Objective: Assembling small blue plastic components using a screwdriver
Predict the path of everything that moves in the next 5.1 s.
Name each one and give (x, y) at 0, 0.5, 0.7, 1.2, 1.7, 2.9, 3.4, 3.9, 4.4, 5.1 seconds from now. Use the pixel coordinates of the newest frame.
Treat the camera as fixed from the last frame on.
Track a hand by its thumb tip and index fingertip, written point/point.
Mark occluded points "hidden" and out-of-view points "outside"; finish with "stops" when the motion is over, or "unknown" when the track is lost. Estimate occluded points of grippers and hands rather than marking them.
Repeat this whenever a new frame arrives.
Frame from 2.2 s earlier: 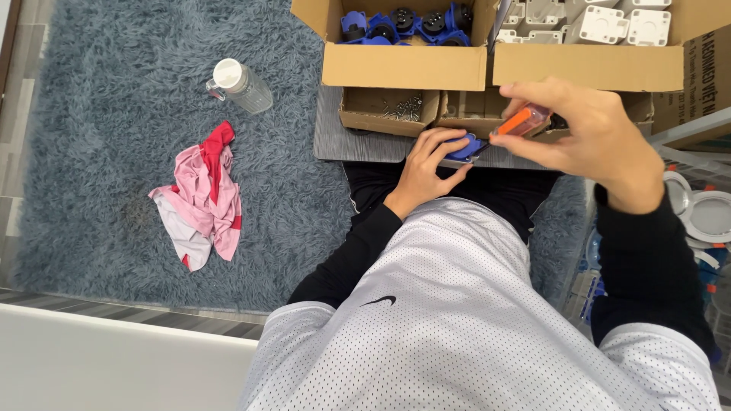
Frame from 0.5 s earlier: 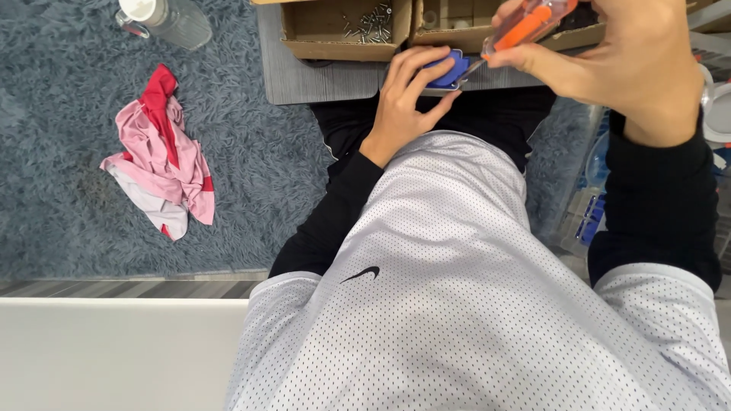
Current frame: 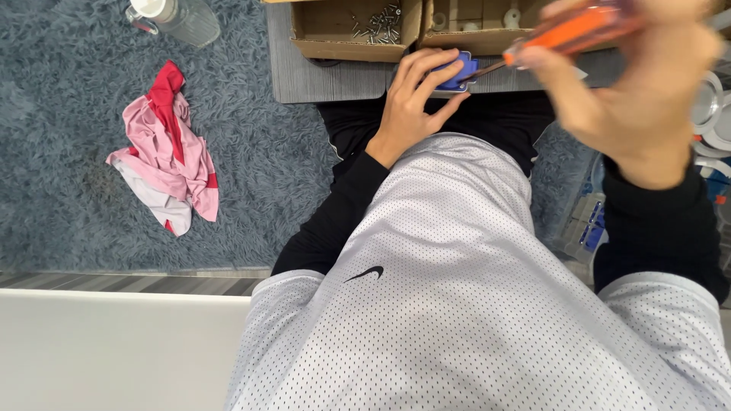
orange-handled screwdriver: (548, 43) (437, 9) (425, 13) (501, 23) (570, 43) (588, 38) (516, 72) (429, 55) (442, 48) (461, 47)
blue-capped socket with white base: (455, 72) (449, 80) (445, 85) (450, 76) (450, 76) (450, 76) (450, 76) (455, 79) stops
small metal screw: hidden hidden hidden hidden (382, 48) (404, 93) (414, 128) (431, 117) (445, 93) hidden
left hand: (467, 92)/(461, 64) (467, 90)/(457, 66) (464, 88)/(454, 66) (445, 86)/(430, 63) (378, 59)/(365, 36) (402, 98)/(393, 95) (467, 126)/(458, 68) (439, 74)/(407, 26) (444, 56)/(427, 32) (495, 54)/(488, 15)
right hand: (524, 47)/outside (443, 21)/outside (422, 24)/outside (515, 25)/(573, 3) (606, 41)/(684, 10) (639, 21)/outside (496, 80)/outside (475, 79)/(511, 30) (459, 95)/(482, 63) (448, 96)/(477, 63)

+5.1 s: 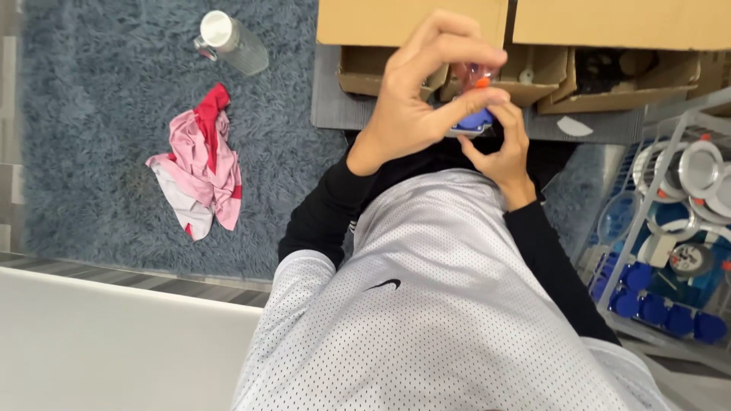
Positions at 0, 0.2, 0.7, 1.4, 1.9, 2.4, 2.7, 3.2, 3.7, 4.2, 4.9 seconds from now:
left hand: (504, 91)/(500, 60) (481, 74)/(510, 50) (494, 73)/(511, 35) (480, 66)/(515, 38) (487, 67)/(519, 45) (489, 65)/(518, 33) (483, 65)/(520, 42) (473, 55)/(515, 39) (484, 64)/(526, 38) (479, 63)/(523, 40) (484, 70)/(516, 46)

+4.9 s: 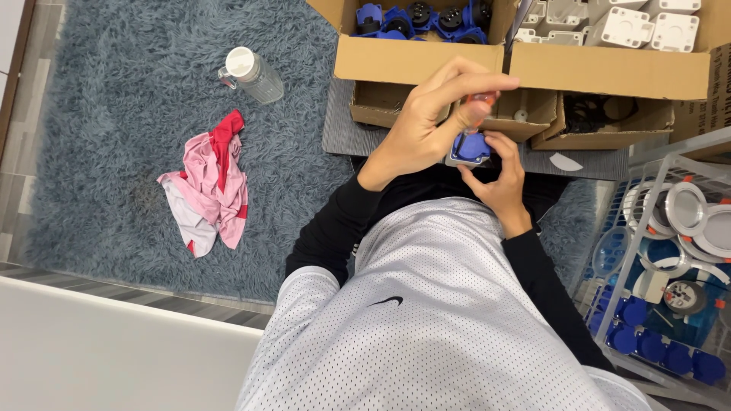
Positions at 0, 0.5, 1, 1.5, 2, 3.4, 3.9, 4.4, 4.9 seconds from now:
left hand: (486, 104)/(513, 85) (498, 114)/(514, 79) (498, 111)/(516, 83) (499, 112)/(516, 78) (485, 109)/(505, 86) (483, 102)/(517, 84) (490, 115)/(516, 90) stops

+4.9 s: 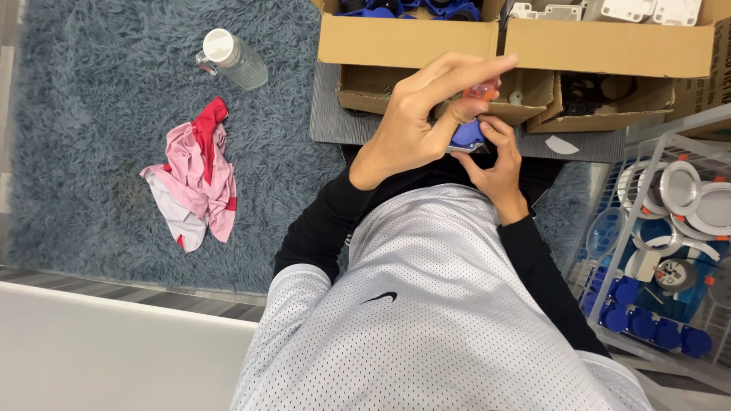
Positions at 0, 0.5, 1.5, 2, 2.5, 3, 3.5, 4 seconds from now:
orange-handled screwdriver: (480, 96) (473, 98) (469, 96) (472, 101) (471, 106) (463, 104) (384, 67) (398, 71)
left hand: (485, 98)/(508, 62) (496, 107)/(508, 64) (489, 103)/(503, 63) (495, 118)/(508, 66) (486, 124)/(507, 71) (467, 115)/(483, 70) (382, 72)/(355, 40) (407, 77)/(394, 53)

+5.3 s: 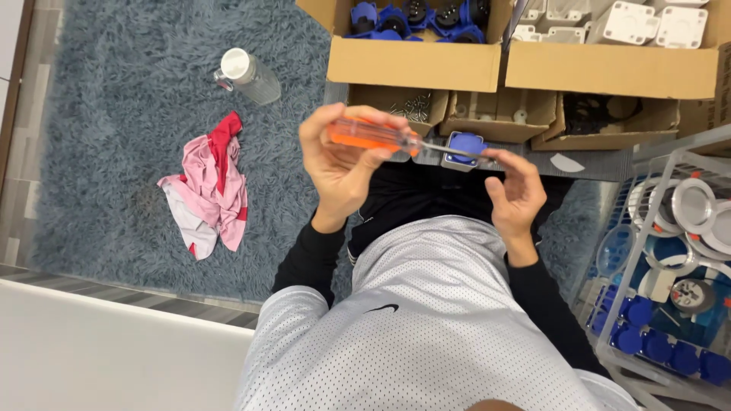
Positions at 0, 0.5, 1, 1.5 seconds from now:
orange-handled screwdriver: (400, 140) (402, 147) (404, 145) (383, 146)
small metal screw: (484, 158) (491, 168) (489, 173) (469, 171)
left hand: (386, 151)/(336, 104) (396, 154)/(348, 104) (398, 153)/(352, 101) (372, 153)/(329, 107)
right hand: (488, 177)/(502, 152) (492, 175)/(497, 166) (487, 176)/(491, 166) (463, 179)/(480, 153)

